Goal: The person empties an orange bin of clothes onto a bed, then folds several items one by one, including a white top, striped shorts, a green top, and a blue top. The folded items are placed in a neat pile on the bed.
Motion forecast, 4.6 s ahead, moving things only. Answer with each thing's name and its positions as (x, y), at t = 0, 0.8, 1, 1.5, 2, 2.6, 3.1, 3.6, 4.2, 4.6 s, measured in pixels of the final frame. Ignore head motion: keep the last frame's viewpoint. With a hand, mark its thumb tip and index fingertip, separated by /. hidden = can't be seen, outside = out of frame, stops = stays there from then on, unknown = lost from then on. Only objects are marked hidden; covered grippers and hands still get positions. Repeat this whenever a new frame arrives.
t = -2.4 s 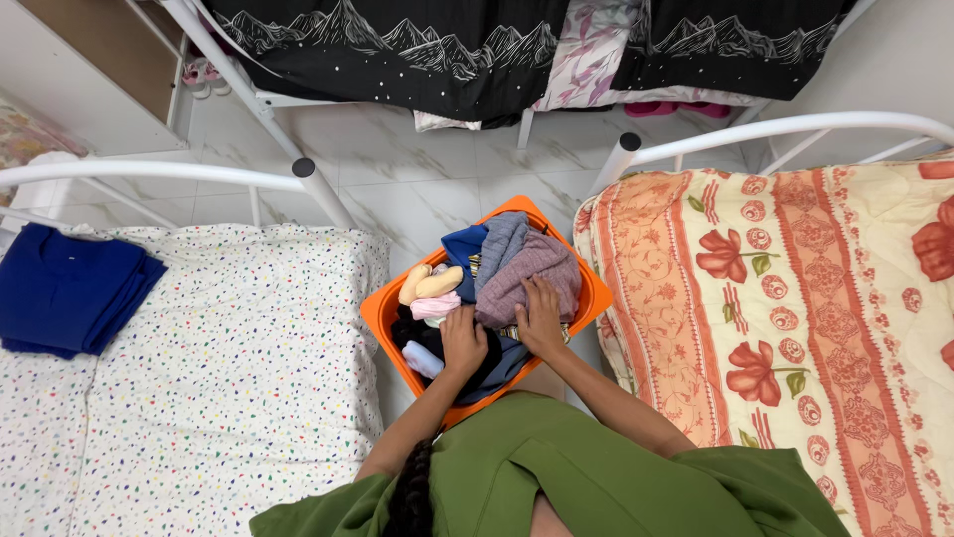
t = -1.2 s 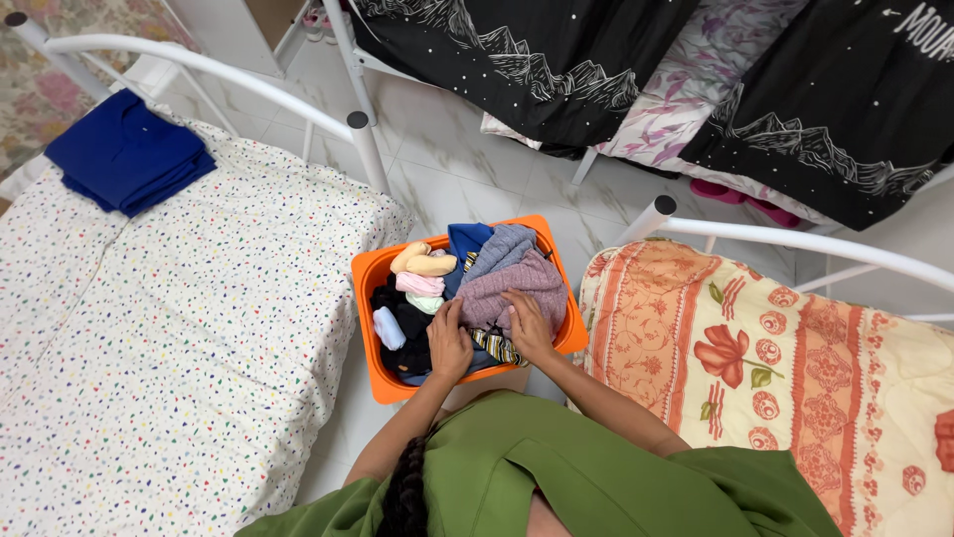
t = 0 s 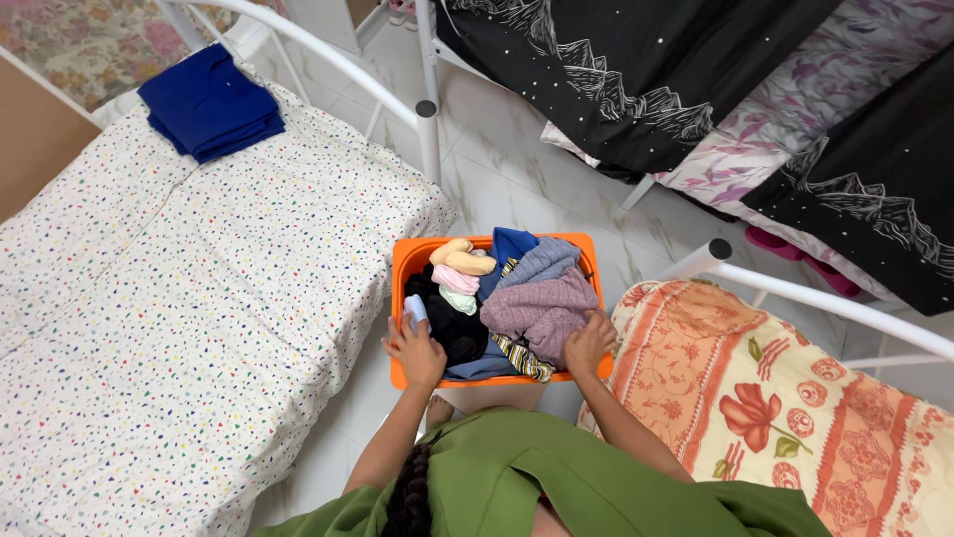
orange plastic bin: (501, 310) (517, 304) (540, 312) (610, 425) outside outside outside outside outside outside
pile of mixed clothes: (499, 304) (519, 304) (541, 313) (606, 422) outside outside outside outside outside outside
left hand: (433, 342)/(427, 322) (424, 329)/(402, 314) (432, 327)/(421, 321) (491, 381)/(491, 381) (630, 439)/(622, 431) outside outside outside/(830, 512) (835, 509)/(814, 533) (892, 502)/(894, 534)
right hand: (577, 329)/(588, 311) (617, 335)/(624, 329) (632, 358)/(641, 365) (687, 516)/(702, 519) outside outside outside outside outside outside

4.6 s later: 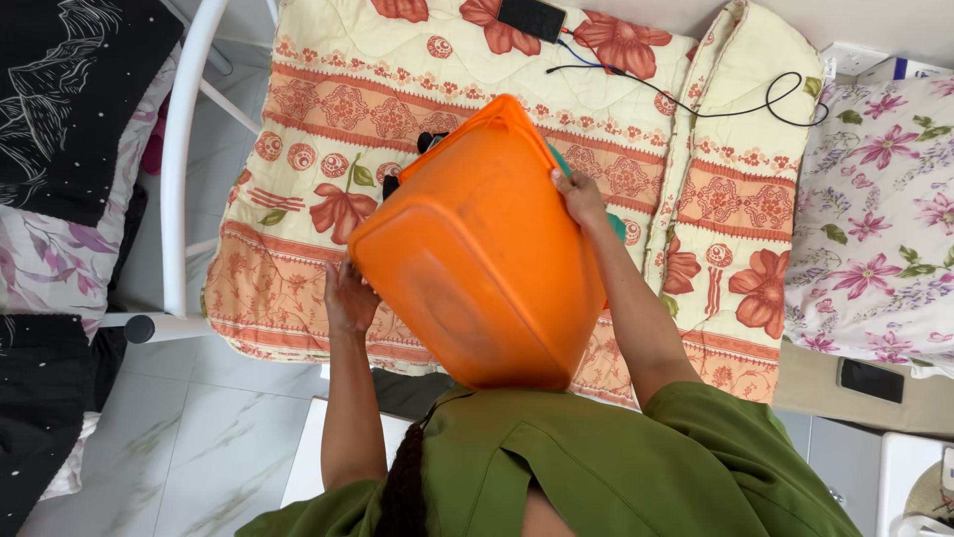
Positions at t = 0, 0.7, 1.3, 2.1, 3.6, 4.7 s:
orange plastic bin: (484, 254) (480, 249) (504, 149) (449, 168) (379, 392) (229, 250)
left hand: (327, 264)/(358, 256) (354, 268)/(377, 239) (365, 287)/(386, 267) (479, 311)/(466, 298) (467, 441)/(466, 402) (314, 322)/(321, 297)
right hand: (553, 172)/(563, 196) (595, 191)/(575, 198) (621, 183)/(591, 174) (594, 169)/(569, 170) (458, 404)/(452, 415) (436, 349)/(414, 317)

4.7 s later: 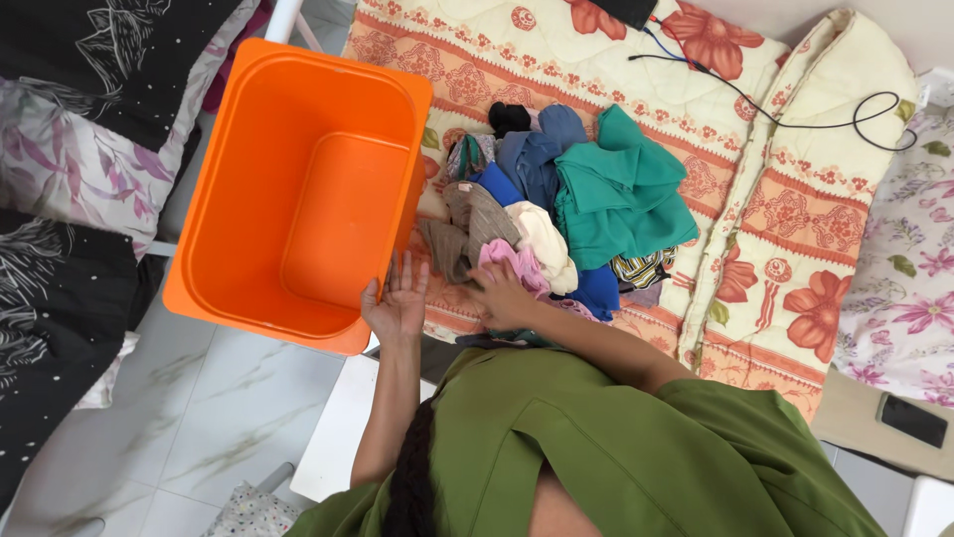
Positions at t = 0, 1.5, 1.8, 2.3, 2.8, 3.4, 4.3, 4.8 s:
orange plastic bin: (301, 197) (315, 137) stops
pile of mixed clothes: (555, 212) (555, 212) (555, 212) (542, 192) (537, 192) (540, 192) (533, 186) (548, 162)
dark grey shorts with white trim: hidden (493, 322) (493, 322) (493, 322) (493, 322) (493, 322) (498, 328) (500, 293)
cream white strappy top: (543, 245) (543, 245) (543, 245) (543, 245) (543, 245) (543, 245) (544, 198) (564, 148)
left hand: (372, 277)/(381, 256) (385, 230)/(402, 221) (461, 268)/(453, 257) (487, 258)/(459, 213) (501, 244)/(466, 208) (508, 255)/(471, 206) (503, 242)/(473, 191) (516, 191)/(493, 141)
right hand: (477, 325)/(461, 291) (527, 321)/(508, 290) (527, 287)/(512, 271) (504, 269)/(501, 252) (481, 317)/(495, 279) (493, 315)/(500, 275) (505, 290)/(543, 266) (524, 244)/(555, 222)

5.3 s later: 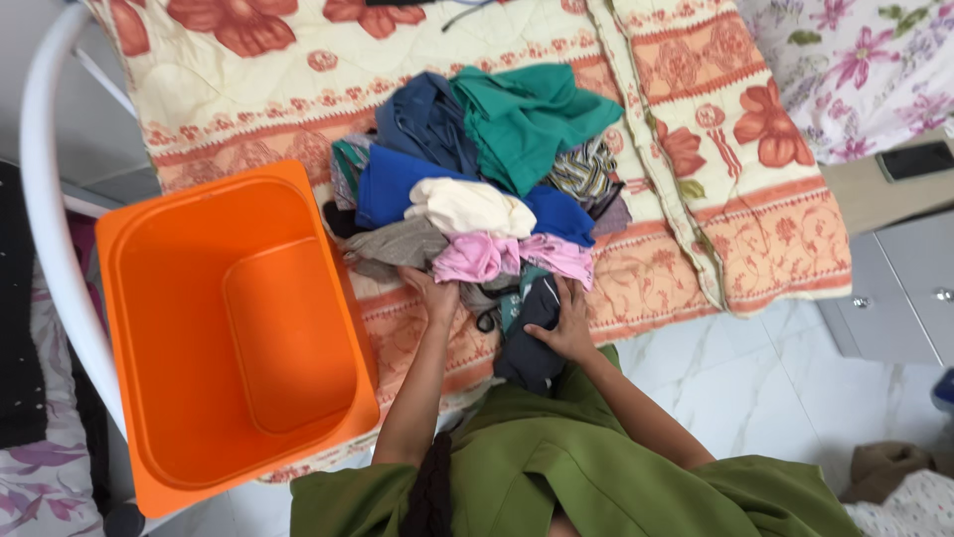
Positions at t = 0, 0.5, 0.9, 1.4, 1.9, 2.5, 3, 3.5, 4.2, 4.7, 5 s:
pile of mixed clothes: (474, 186) (487, 195) (486, 179) (492, 160) (473, 144) (475, 141) (472, 176) stops
dark grey shorts with white trim: (532, 340) (543, 347) (542, 338) (534, 320) (488, 272) (492, 269) (552, 255) (516, 323) (562, 263) (551, 288) (550, 279)
cream white strappy top: (471, 207) (483, 220) (479, 220) (484, 198) (446, 154) (434, 182) (434, 268) stops
left hand: (457, 264)/(397, 253) (526, 373)/(498, 312) (516, 358)/(496, 305) (499, 329)/(492, 274) (459, 266)/(455, 218) (458, 261)/(453, 257) (494, 271)/(472, 238) (492, 258)/(490, 265) (524, 290)/(515, 258) (511, 332)/(506, 312) (507, 298)/(495, 287)
right hand: (527, 329)/(559, 275) (533, 340)/(574, 281) (536, 336)/(573, 280) (524, 306)/(570, 251) (478, 256)/(527, 205) (516, 255)/(521, 243) (543, 249)/(543, 223) (575, 310)/(543, 249) (596, 295)/(580, 283) (575, 367)/(574, 330) (584, 284)/(588, 272)

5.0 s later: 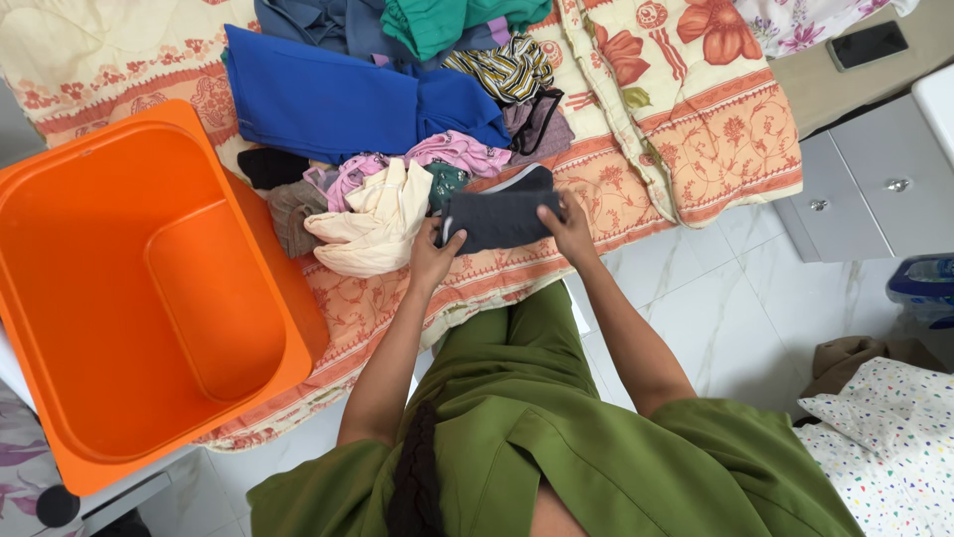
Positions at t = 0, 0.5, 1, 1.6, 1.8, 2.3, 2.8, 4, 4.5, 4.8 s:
dark grey shorts with white trim: (499, 213) (498, 202) (498, 204) (535, 193) (556, 221) stops
cream white strappy top: (373, 221) (373, 221) (373, 193) (382, 197) (370, 179) (417, 275) (475, 313) (470, 256) (464, 258) (464, 262)
left hand: (460, 237)/(446, 226) (450, 230)/(443, 222) (416, 232)/(396, 206) (390, 231)/(375, 222) (383, 206)/(369, 197) (417, 260)/(391, 218) (429, 279)/(409, 260) (305, 281)/(309, 266) (415, 276)/(391, 255) (419, 275)/(412, 263)
right hand: (539, 213)/(543, 198) (542, 199)/(546, 175) (526, 202)/(544, 189) (520, 204)/(528, 177) (430, 241)/(440, 181) (463, 190)/(461, 184) (521, 199)/(524, 195) (682, 196)/(673, 191) (513, 244)/(518, 251) (519, 246)/(515, 217)

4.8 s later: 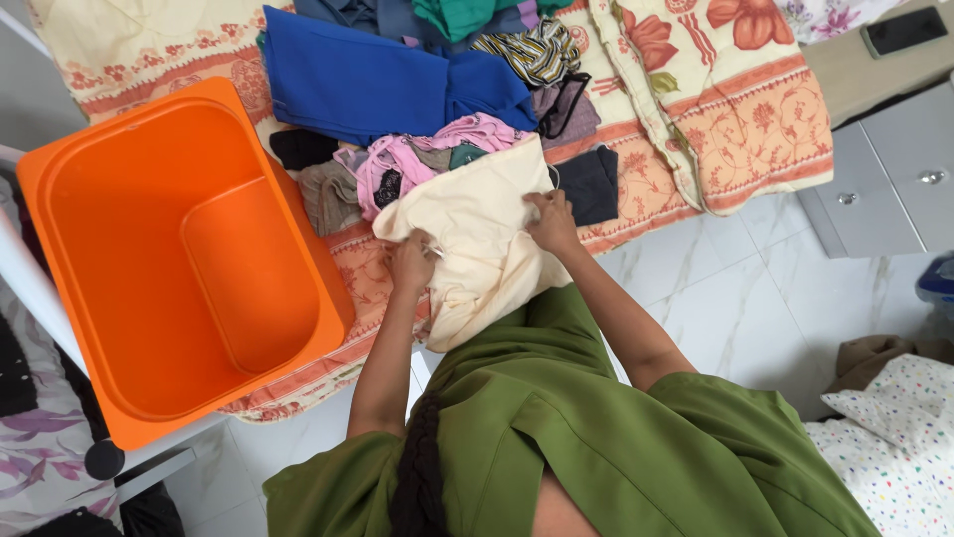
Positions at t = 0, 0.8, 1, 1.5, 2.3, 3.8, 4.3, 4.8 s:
cream white strappy top: (477, 239) (477, 245) (477, 242) (490, 253) (558, 282) (494, 208) (486, 221) (523, 246)
left hand: (432, 252)/(426, 241) (447, 272)/(448, 253) (445, 270)/(442, 262) (454, 271)/(455, 253) (440, 305)/(439, 294) (399, 257)/(404, 238) (368, 258)/(384, 228) (411, 240)/(416, 224)
right hand: (532, 227)/(529, 198) (560, 172)/(551, 180) (531, 214)/(543, 203) (550, 175)/(545, 159) (669, 216)/(648, 220) (597, 220)/(599, 188) (617, 240)/(599, 210) (611, 183)/(597, 165)

